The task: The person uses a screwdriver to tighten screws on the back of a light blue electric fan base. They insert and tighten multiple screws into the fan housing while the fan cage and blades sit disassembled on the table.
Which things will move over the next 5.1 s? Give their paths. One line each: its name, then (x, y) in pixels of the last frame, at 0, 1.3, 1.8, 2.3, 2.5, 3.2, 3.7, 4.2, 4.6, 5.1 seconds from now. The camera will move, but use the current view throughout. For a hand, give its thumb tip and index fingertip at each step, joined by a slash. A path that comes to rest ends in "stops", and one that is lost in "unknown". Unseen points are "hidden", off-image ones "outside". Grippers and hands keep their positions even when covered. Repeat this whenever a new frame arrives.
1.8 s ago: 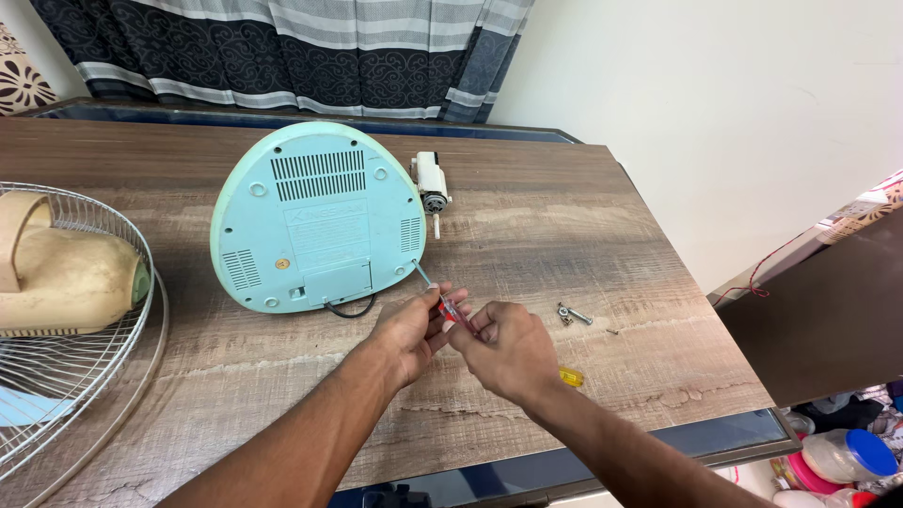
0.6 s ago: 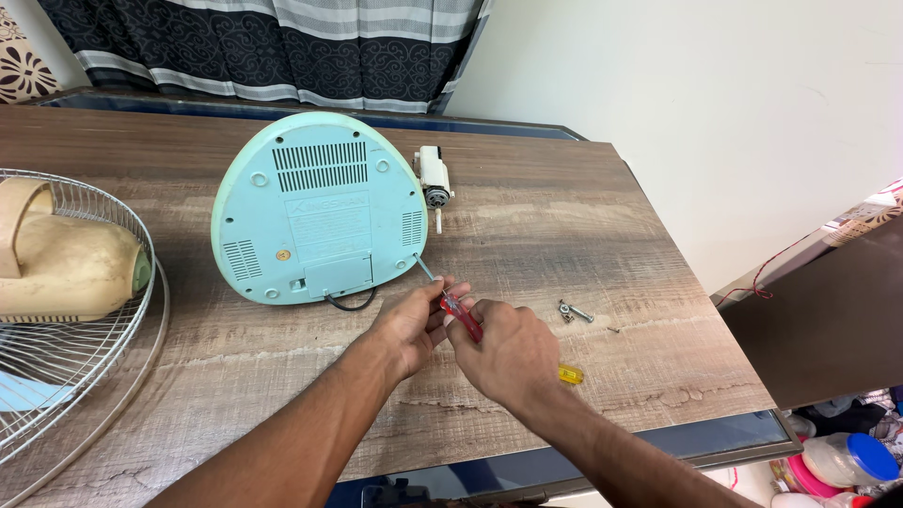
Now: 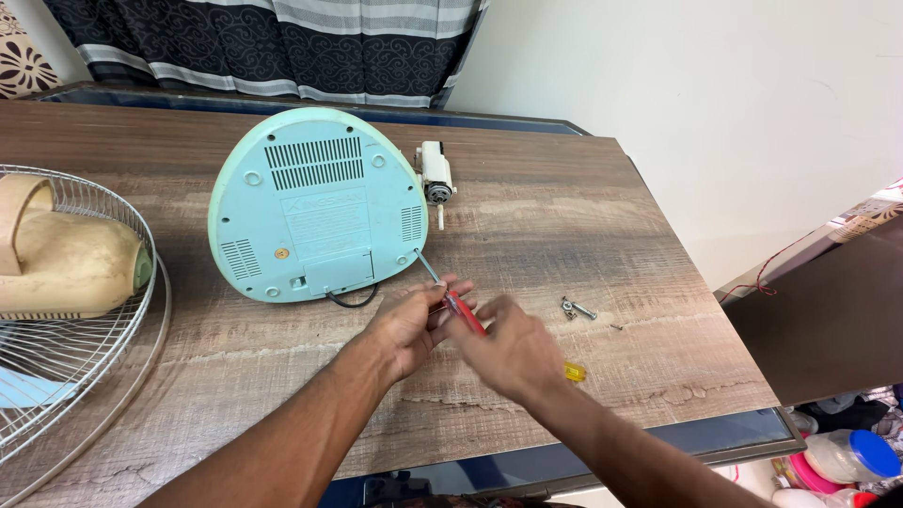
right hand: (454, 322)/(487, 321) (466, 309)/(449, 335) (458, 342)/(489, 313) (463, 323)/(481, 340) (462, 304)/(456, 337) (462, 339)/(494, 313) (467, 316)/(478, 349) (474, 309)/(443, 343) (470, 340)/(496, 322) (466, 320)/(476, 341)

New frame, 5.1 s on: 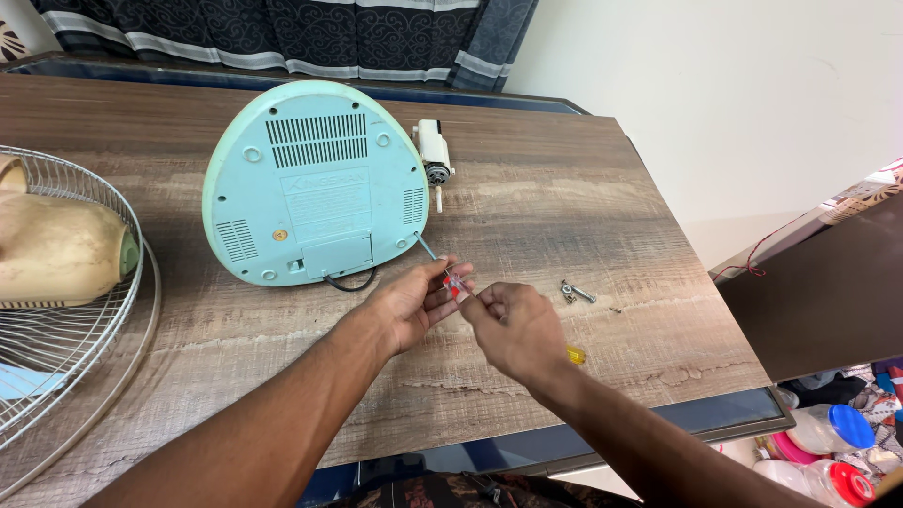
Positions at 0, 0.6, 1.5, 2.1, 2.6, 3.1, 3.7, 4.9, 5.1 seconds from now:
right hand: (467, 303)/(477, 324) (479, 301)/(445, 321) (465, 291)/(468, 322) (467, 304)/(491, 295) (466, 287)/(480, 309) (479, 274)/(458, 309) (469, 299)/(482, 298) (466, 295)/(487, 295) (465, 289)/(483, 291)

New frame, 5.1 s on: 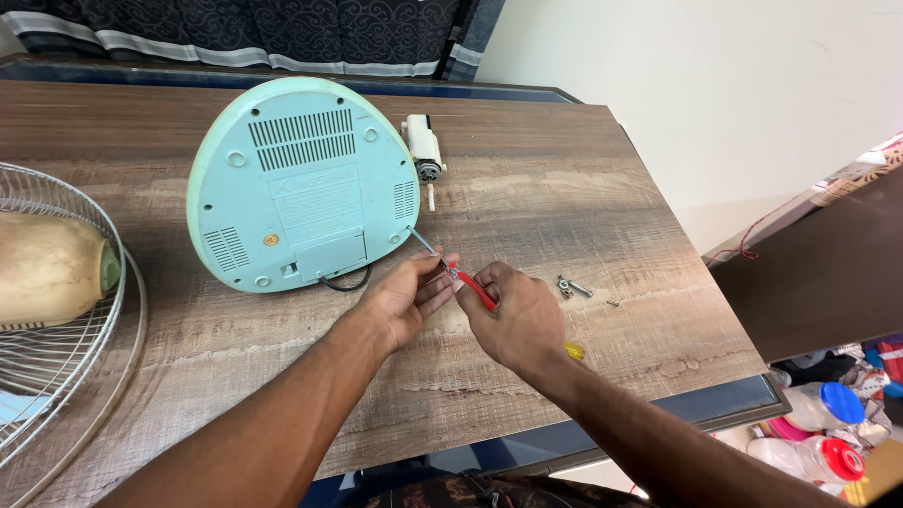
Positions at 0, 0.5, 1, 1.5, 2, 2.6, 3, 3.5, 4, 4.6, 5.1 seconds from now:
red-handled screwdriver: (454, 271) (451, 272) (447, 268) (446, 270) (451, 270) (452, 270) (451, 270) (452, 270) (467, 279) (534, 274) (539, 270)
left hand: (434, 259)/(443, 255) (438, 257)/(449, 252) (436, 261)/(449, 258) (430, 256)/(446, 253) (441, 256)/(446, 261) (440, 257)/(444, 262) (438, 256)/(440, 263) (440, 258)/(442, 266) (458, 264)/(464, 264) (525, 307)/(517, 288) (532, 304)/(528, 286)
right hand: (459, 288)/(479, 289) (477, 277)/(452, 306) (458, 282)/(468, 297) (455, 278)/(452, 301) (476, 274)/(451, 300) (458, 286)/(475, 294) (477, 272)/(459, 301) (476, 274)/(458, 303) (484, 297)/(475, 320) (524, 297)/(526, 304) (543, 293)/(540, 293)

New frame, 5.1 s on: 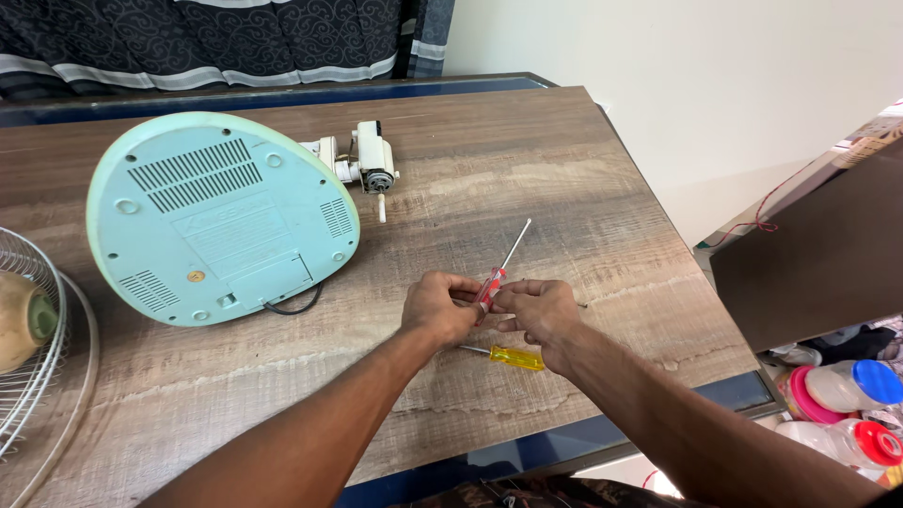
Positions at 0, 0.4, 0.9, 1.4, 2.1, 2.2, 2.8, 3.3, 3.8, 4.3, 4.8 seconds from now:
small metal screw: (583, 306) (583, 306) (581, 304) (579, 302) (565, 288) (554, 280) (447, 284) (305, 325) (252, 325) (259, 319) (233, 321)
left hand: (485, 313)/(483, 294) (486, 304)/(482, 287) (501, 288)/(489, 275) (571, 309)/(564, 273) (562, 292)/(543, 277) (549, 279)/(542, 278) (440, 279)/(442, 289) (299, 318)/(311, 324) (222, 335)/(178, 325) (220, 322)/(192, 328) (224, 315)/(203, 323)
right hand: (497, 300)/(497, 300) (499, 293)/(498, 294) (520, 291)/(519, 291) (594, 310)/(594, 299) (570, 295)/(572, 291) (557, 285)/(558, 281) (455, 295)/(453, 287) (304, 338)/(317, 329) (254, 331)/(268, 328) (264, 325)/(279, 320) (241, 333)/(253, 329)

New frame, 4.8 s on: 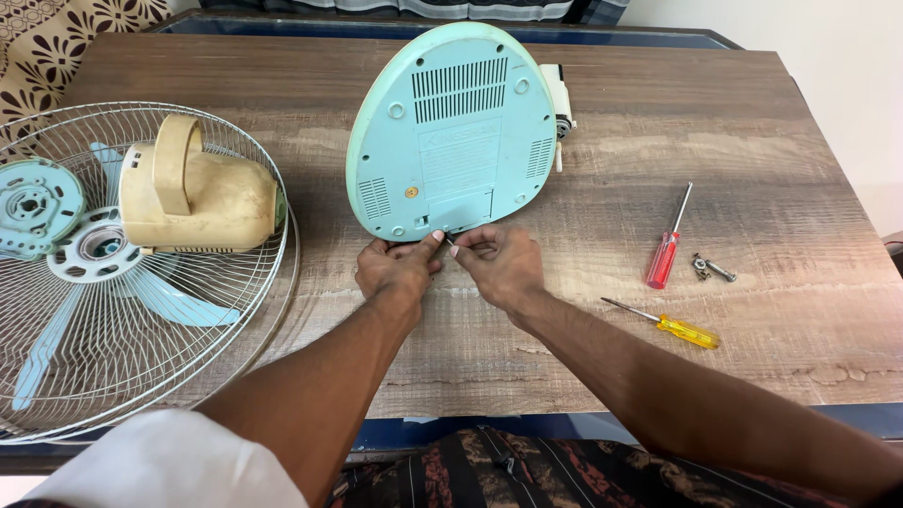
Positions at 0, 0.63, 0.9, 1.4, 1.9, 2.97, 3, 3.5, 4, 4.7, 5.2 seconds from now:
right hand: (455, 254)/(460, 253) (453, 254)/(457, 253) (462, 246)/(464, 243) (463, 243)/(470, 245) (461, 239)/(469, 240) (460, 239)/(468, 240) (460, 239)/(467, 240) (464, 229)/(468, 242) (462, 237)/(470, 240) (461, 230)/(464, 246) (461, 240)/(469, 240)

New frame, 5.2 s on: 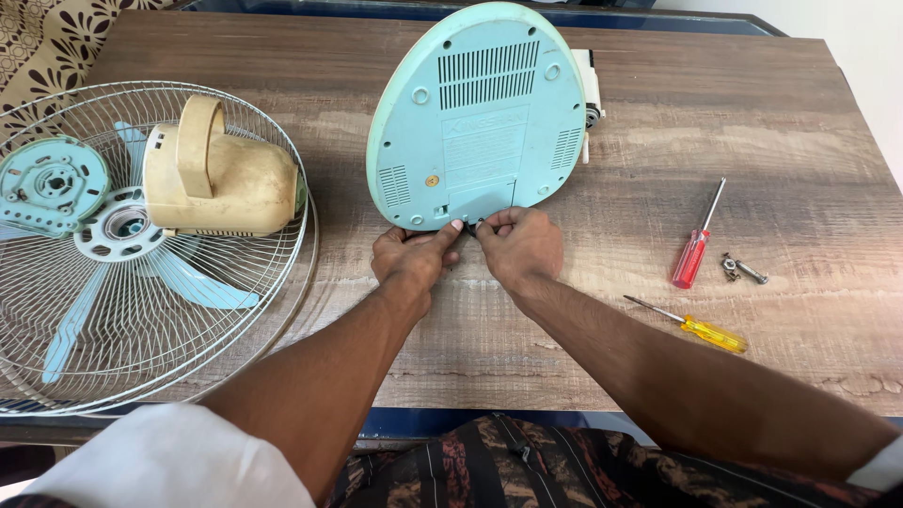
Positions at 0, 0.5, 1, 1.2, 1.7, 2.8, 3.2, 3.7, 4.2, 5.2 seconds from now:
red-handled screwdriver: (701, 236) (701, 236) (701, 236) (701, 236) (701, 236) (701, 236) (699, 227) (688, 212) (637, 226) (511, 296)
left hand: (461, 230)/(436, 233) (460, 230)/(435, 232) (452, 240)/(442, 237) (462, 243)/(463, 248) (549, 231)/(542, 239) (686, 206)/(675, 239) (676, 223)/(683, 216) (681, 202)/(687, 211) (639, 214)/(630, 223) (508, 294)/(509, 293)
right hand: (480, 232)/(489, 232) (480, 228)/(485, 235) (498, 237)/(500, 237) (514, 239)/(515, 238) (592, 245)/(586, 243) (719, 251)/(715, 254) (701, 246)/(707, 243) (684, 235)/(685, 224) (646, 241)/(636, 242) (517, 316)/(519, 312)

